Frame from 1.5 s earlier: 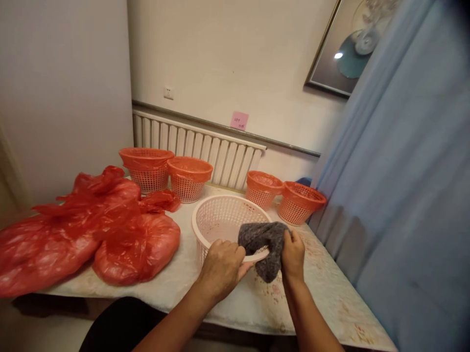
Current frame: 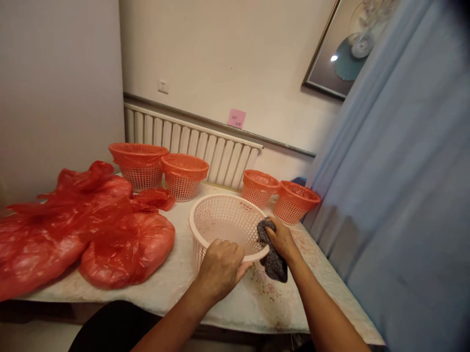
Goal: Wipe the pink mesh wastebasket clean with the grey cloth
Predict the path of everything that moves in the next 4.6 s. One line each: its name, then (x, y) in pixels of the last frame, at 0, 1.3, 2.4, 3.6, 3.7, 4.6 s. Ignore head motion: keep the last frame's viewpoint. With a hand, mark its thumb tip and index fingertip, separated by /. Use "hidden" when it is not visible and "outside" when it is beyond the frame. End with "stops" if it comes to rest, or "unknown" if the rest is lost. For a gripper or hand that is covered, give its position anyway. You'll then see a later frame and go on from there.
pink mesh wastebasket: (228, 233) (227, 237) (229, 236) (234, 234) (234, 234) (257, 235)
grey cloth: (272, 250) (198, 219) (220, 209) (259, 229) (261, 231) (301, 256)
left hand: (249, 262)/(240, 261) (250, 272)/(239, 264) (249, 274)/(238, 264) (247, 269)/(237, 267) (246, 269)/(236, 268) (229, 211)/(230, 222)
right hand: (268, 227)/(263, 223) (180, 220)/(174, 221) (212, 195)/(211, 195) (276, 220)/(274, 219) (279, 223)/(276, 221) (319, 244)/(320, 238)

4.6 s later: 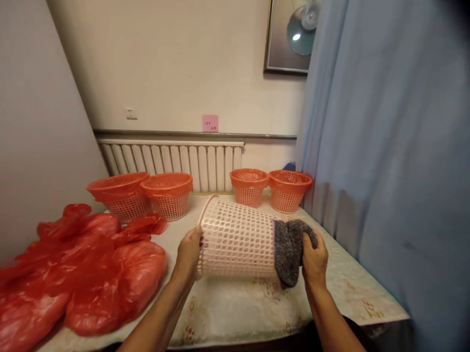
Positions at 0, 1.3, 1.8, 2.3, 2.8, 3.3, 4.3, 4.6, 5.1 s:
pink mesh wastebasket: (236, 241) (250, 254) (251, 254) (248, 257) (247, 259) (245, 259) (242, 260) (244, 260) (242, 267)
grey cloth: (292, 249) (262, 257) (268, 256) (260, 263) (268, 265) (272, 265) (272, 262) (248, 269) (275, 268)
left hand: (200, 225)/(207, 234) (235, 263)/(243, 264) (237, 271)/(244, 269) (239, 278)/(243, 266) (244, 294)/(248, 281) unknown
right hand: (305, 232)/(307, 225) (257, 253)/(255, 233) (272, 241)/(273, 226) (257, 252)/(259, 232) (271, 242)/(270, 225) (276, 242)/(277, 227) (276, 239)/(279, 226) (251, 270)/(246, 242) (273, 239)/(273, 224)

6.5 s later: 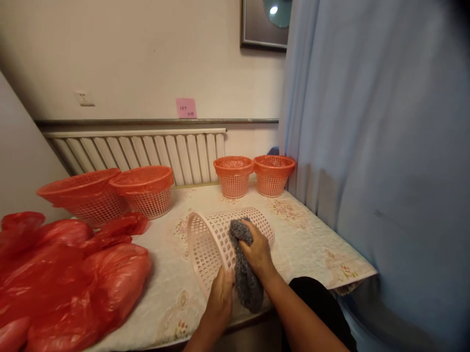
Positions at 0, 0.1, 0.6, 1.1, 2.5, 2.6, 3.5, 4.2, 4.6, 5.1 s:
pink mesh wastebasket: (226, 252) (224, 253) (224, 251) (222, 251) (221, 257) (222, 258) (218, 255) (216, 256) (218, 260) (216, 260)
grey cloth: (245, 262) (255, 255) (256, 252) (233, 264) (258, 250) (263, 247) (233, 267) (237, 265) (236, 266) (257, 252)
left hand: (231, 268)/(237, 260) (234, 277)/(238, 268) (221, 251)/(228, 247) (225, 255)/(233, 253) (240, 299)/(250, 292) (241, 300)/(250, 291) (224, 259)/(232, 254) (228, 274)/(235, 261) (237, 290)/(244, 272) (241, 281)/(245, 266)
right hand: (244, 240)/(242, 220) (254, 229)/(254, 214) (260, 228)/(262, 216) (234, 259)/(229, 234) (256, 224)/(257, 212) (262, 220)/(264, 211) (235, 254)/(228, 230) (240, 252)/(236, 229) (238, 255)/(230, 231) (257, 227)/(259, 216)

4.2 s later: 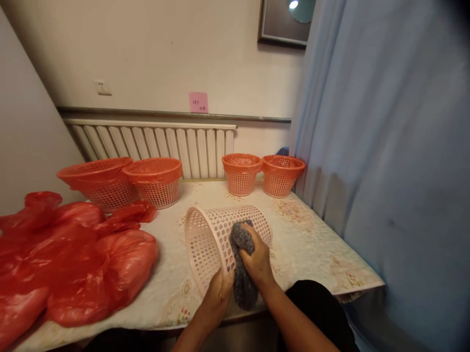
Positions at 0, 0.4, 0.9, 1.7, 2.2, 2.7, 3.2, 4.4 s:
grey cloth: (242, 260) (242, 261) (262, 250) (247, 261) (252, 254) (246, 256) (258, 251) (248, 260)
left hand: (234, 268)/(241, 256) (242, 283)/(249, 268) (247, 275)/(252, 261) (240, 257)/(243, 243) (242, 269)/(248, 255) (249, 290)/(254, 278) (241, 267)/(245, 251) (240, 286)/(244, 268)
right hand: (246, 248)/(244, 225) (244, 250)/(238, 226) (264, 225)/(266, 214) (247, 240)/(244, 221) (254, 235)/(254, 218) (247, 241)/(242, 219) (263, 227)/(266, 215) (250, 241)/(250, 221)

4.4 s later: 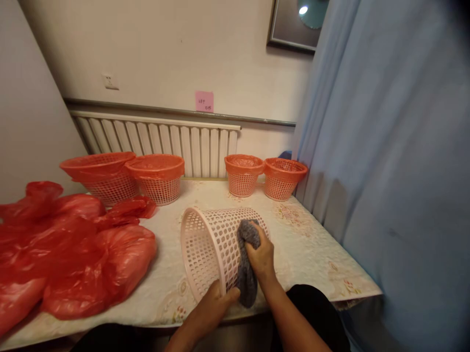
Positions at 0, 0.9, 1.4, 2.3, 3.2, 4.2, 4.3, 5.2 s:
grey cloth: (248, 261) (258, 255) (236, 262) (258, 257) (255, 258) (240, 266) (229, 266) (232, 264)
left hand: (239, 288)/(243, 270) (247, 291)/(249, 267) (232, 260)/(239, 248) (239, 283)/(245, 265) (231, 264)/(240, 250) (221, 251)/(234, 246) (219, 255)/(231, 250) (229, 270)/(236, 262)
right hand: (251, 242)/(251, 223) (265, 229)/(266, 217) (241, 256)/(237, 231) (264, 231)/(268, 221) (263, 234)/(266, 223) (246, 250)/(246, 229) (230, 267)/(227, 241) (237, 262)/(231, 235)

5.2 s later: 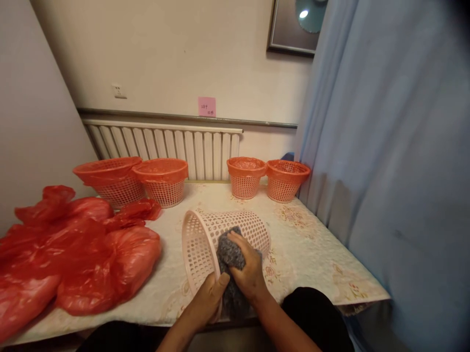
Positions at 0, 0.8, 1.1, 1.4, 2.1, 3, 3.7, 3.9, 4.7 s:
grey cloth: (233, 264) (250, 262) (231, 260) (251, 264) (246, 266) (253, 265) (246, 265) (259, 261) (254, 262)
left hand: (230, 270)/(238, 263) (234, 280)/(242, 273) (237, 283)/(245, 274) (245, 304)/(252, 288) (228, 259)/(239, 252) (240, 284)/(245, 271) (235, 286)/(241, 272) (240, 292)/(246, 278) (228, 265)/(238, 255)
right hand: (238, 262)/(232, 236) (254, 241)/(255, 223) (233, 263)/(225, 236) (252, 238)/(251, 220) (249, 249)/(248, 228) (256, 243)/(257, 224) (250, 248)/(248, 227) (262, 235)/(266, 223) (260, 241)/(265, 226)

